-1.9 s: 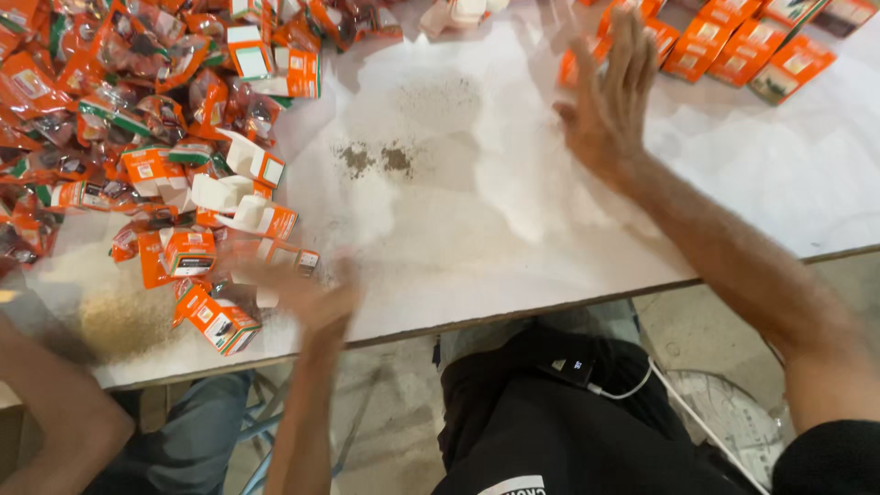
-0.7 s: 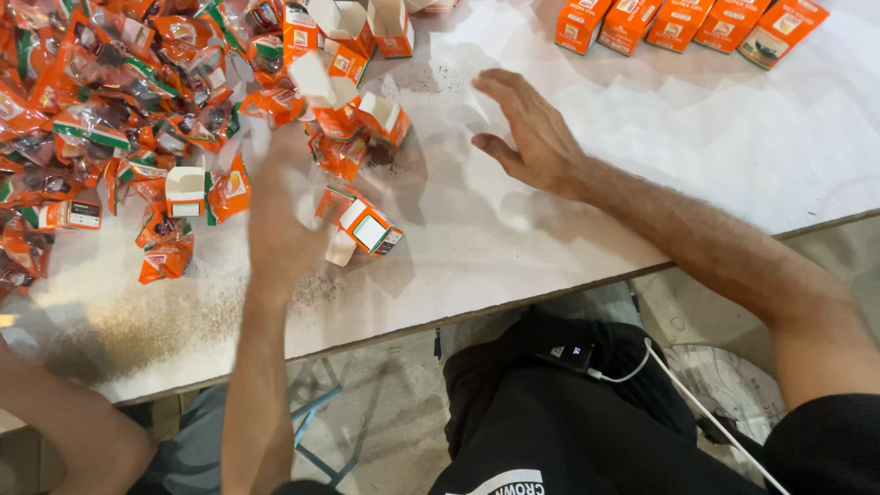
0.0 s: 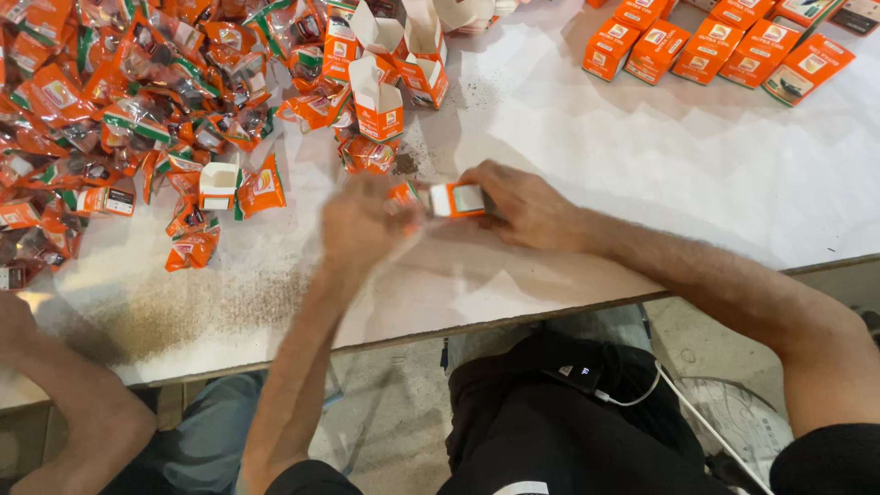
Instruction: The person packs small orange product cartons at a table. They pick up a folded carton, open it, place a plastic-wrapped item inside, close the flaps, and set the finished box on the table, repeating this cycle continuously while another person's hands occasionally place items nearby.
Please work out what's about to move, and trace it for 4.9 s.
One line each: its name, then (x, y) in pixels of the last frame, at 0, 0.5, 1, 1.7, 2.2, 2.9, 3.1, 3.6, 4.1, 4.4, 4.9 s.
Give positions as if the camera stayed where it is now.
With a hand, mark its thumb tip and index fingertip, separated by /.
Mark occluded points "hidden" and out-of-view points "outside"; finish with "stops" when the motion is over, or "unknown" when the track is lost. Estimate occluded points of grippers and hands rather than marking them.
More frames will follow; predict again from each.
orange carton: (461, 201) (487, 166) (515, 162) (511, 166) (508, 169) (515, 172) (521, 171) (607, 51) hidden hidden hidden
orange carton with green stripe: (401, 203) (296, 255) stops
orange plastic-wrapped item: (366, 154) (377, 154) (483, 175) (500, 162) (504, 162) hidden hidden hidden hidden hidden hidden
orange carton: (377, 102) (377, 102) (377, 102) (377, 102) (377, 102) (377, 102) (377, 102) (406, 98) (507, 157) (511, 159) (519, 167)
orange plastic-wrapped item: hidden hidden hidden hidden hidden hidden hidden hidden hidden (408, 138) (485, 162)
left hand: (409, 198)/(386, 183) (380, 191)/(399, 143) (474, 178)/(469, 164) (509, 158)/(478, 120) (491, 160)/(510, 156) (507, 188)/(511, 160) (510, 182)/(509, 167) (449, 137)/(431, 112) (402, 139)/(385, 96) (413, 172)/(404, 132) (477, 169)/(477, 159)
right hand: (481, 227)/(466, 184) (504, 195)/(500, 146) (517, 202)/(519, 156) (510, 204)/(514, 160) (519, 198)/(513, 156) (513, 194)/(528, 152) (512, 197)/(522, 157) (568, 118)/(591, 71) (509, 192)/(509, 134) (510, 188)/(511, 139) (511, 195)/(515, 149)

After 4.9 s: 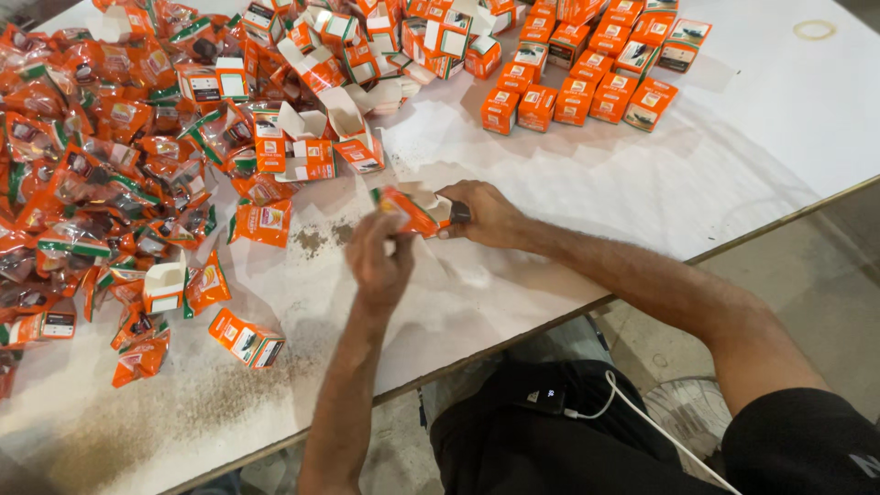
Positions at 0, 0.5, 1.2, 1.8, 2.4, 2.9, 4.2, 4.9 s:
orange carton: (439, 212) (448, 214) (432, 214) (440, 223) (446, 216) (529, 151) stops
orange plastic-wrapped item: (406, 213) (437, 211) hidden hidden hidden hidden hidden hidden
orange carton: (360, 148) (360, 148) (360, 148) (360, 148) (360, 148) (364, 132) (449, 208) (445, 209)
orange plastic-wrapped item: hidden hidden (264, 195) (264, 195) (264, 195) (264, 195) (437, 216) (433, 208)
left hand: (402, 221)/(397, 212) (437, 218)/(432, 199) (423, 206)/(420, 196) (421, 216)/(424, 197) (440, 237)/(439, 224) (397, 139)/(334, 110) (437, 222)/(422, 205) (436, 200)/(408, 182)
right hand: (441, 238)/(436, 197) (441, 238)/(434, 197) (442, 239)/(427, 200) (444, 240)/(437, 205) (442, 240)/(440, 196) (461, 200)/(464, 140) (451, 238)/(443, 194) (452, 239)/(441, 174)

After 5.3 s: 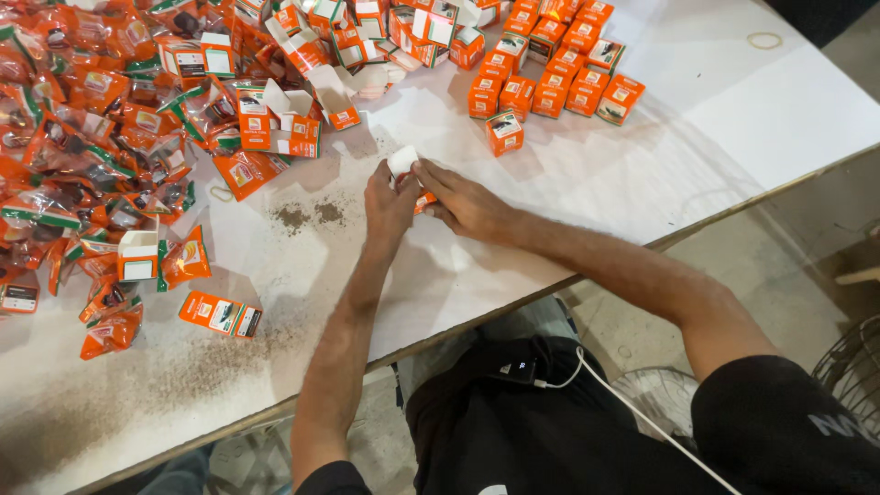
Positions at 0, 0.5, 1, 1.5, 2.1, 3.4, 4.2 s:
orange carton: hidden hidden hidden (443, 97) hidden (437, 174) (424, 179)
orange plastic-wrapped item: (247, 172) (247, 172) (247, 172) (247, 172) (247, 172) (419, 159) (422, 179)
left hand: (412, 178)/(409, 166) (413, 175)/(413, 168) (420, 200)/(418, 179) (429, 212)/(428, 200) (447, 117)/(469, 72) (421, 190)/(420, 162) (422, 164)/(398, 135)
right hand: (428, 213)/(418, 165) (433, 205)/(417, 169) (426, 201)/(437, 174) (431, 202)/(433, 168) (495, 124)/(503, 70) (432, 205)/(425, 165) (427, 209)/(427, 166)

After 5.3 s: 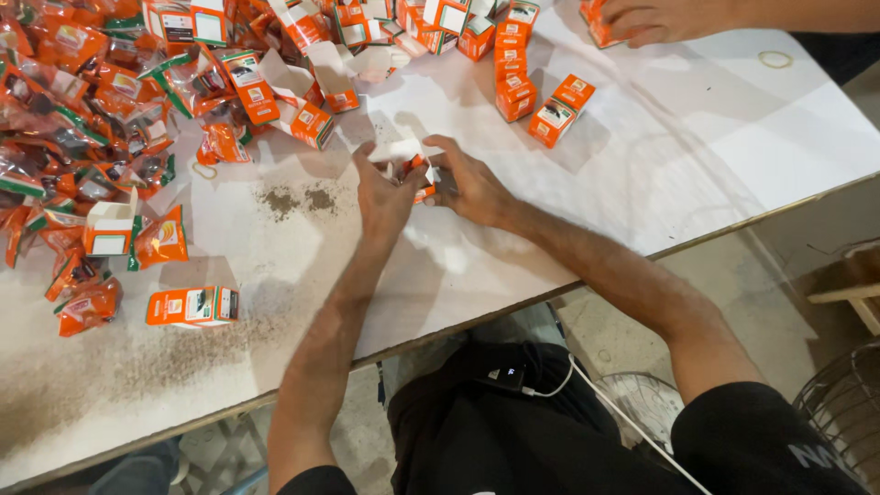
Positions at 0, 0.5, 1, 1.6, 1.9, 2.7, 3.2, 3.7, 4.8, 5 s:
orange carton: (419, 176) (413, 179) (417, 181) (425, 179) (430, 180) (496, 78) stops
orange carton: (307, 122) (307, 122) (307, 122) (307, 122) (307, 122) (408, 159) (411, 171) (432, 177) (401, 181) (404, 185)
orange plastic-wrapped item: (224, 143) (224, 143) (224, 143) (224, 143) (224, 143) (224, 143) (258, 156) (412, 176) (396, 181) hidden
left hand: (417, 163)/(388, 151) (385, 170)/(398, 168) (402, 168)/(404, 170) (421, 193)/(417, 175) (415, 190)/(418, 179) (392, 182)/(390, 139) (264, 176)/(247, 136) (405, 193)/(405, 162) (382, 181)/(396, 175) (396, 176)/(398, 174)
right hand: (426, 204)/(430, 146) (430, 202)/(417, 171) (429, 201)/(419, 165) (425, 201)/(434, 158) (424, 202)/(433, 157) (418, 184)/(425, 125) (420, 199)/(409, 150) (423, 204)/(414, 165) (425, 207)/(407, 165) (423, 204)/(405, 165)

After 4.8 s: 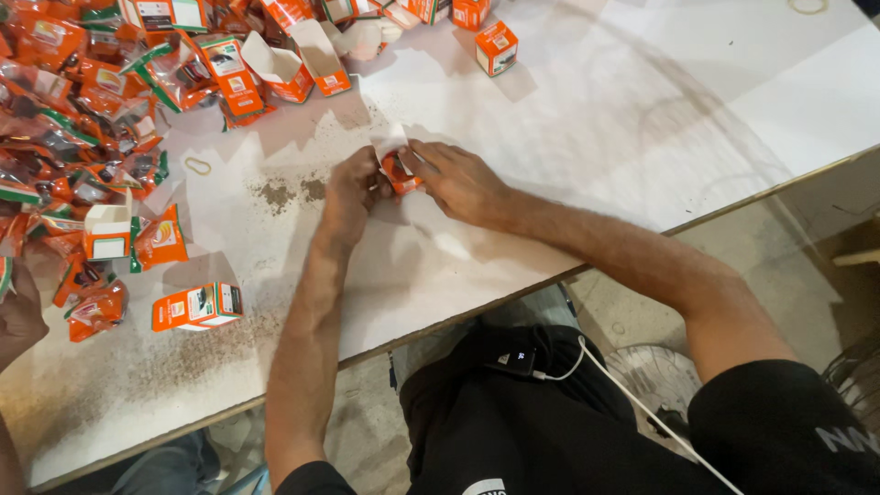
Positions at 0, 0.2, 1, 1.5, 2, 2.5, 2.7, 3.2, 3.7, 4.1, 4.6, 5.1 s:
orange carton: (399, 168) (402, 172) (419, 179) (516, 15) hidden hidden hidden hidden hidden hidden hidden hidden
orange carton: (322, 60) (322, 60) (322, 60) (386, 79) (428, 124) (419, 151) (419, 157) stops
orange plastic-wrapped item: hidden hidden hidden hidden hidden (280, 151) (369, 151) (395, 136) (411, 154) (411, 158) hidden hidden
left hand: (381, 168)/(394, 160) (395, 161)/(397, 158) (412, 192)/(409, 178) (389, 116)/(397, 99) (274, 120)/(269, 80) (277, 159)/(269, 139) (358, 175)/(355, 158) (383, 155)/(374, 138) (410, 153)/(408, 145) (404, 150)/(395, 146) (404, 149)/(400, 150) (415, 176)/(417, 151)
right hand: (426, 192)/(405, 150) (424, 189)/(403, 149) (427, 191)/(413, 171) (435, 148)/(448, 79) (426, 154)/(427, 103) (428, 181)/(419, 134) (427, 189)/(421, 140) (423, 189)/(417, 145) (421, 190)/(416, 146) (424, 184)/(417, 135) (434, 179)/(412, 143) (424, 179)/(430, 141)

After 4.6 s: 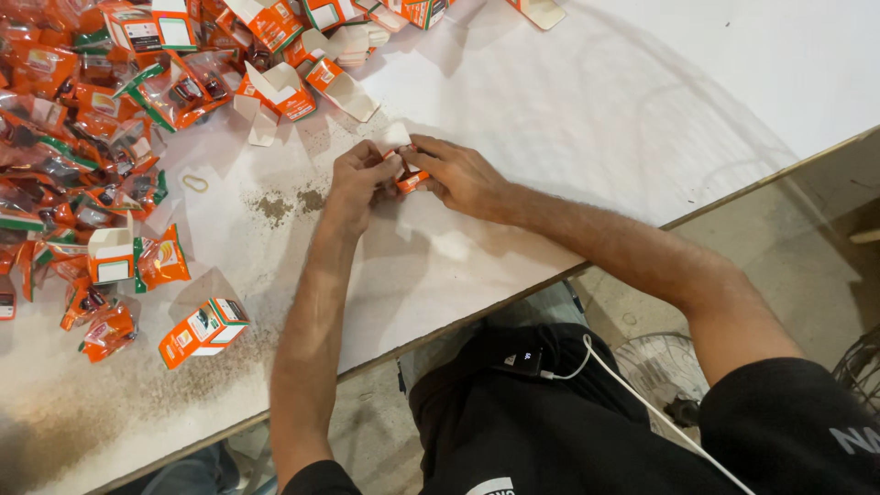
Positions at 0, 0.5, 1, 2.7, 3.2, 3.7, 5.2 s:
orange carton: hidden hidden hidden (400, 142) (409, 162) (409, 131) (446, 163)
left hand: (395, 155)/(392, 157) (408, 182)/(408, 157) (411, 195)/(411, 178) outside unknown
right hand: (427, 184)/(403, 149) (418, 185)/(420, 147) (426, 189)/(416, 167) (398, 165)/(386, 125) (409, 187)/(393, 142) (407, 156)/(413, 125) (433, 192)/(428, 158)

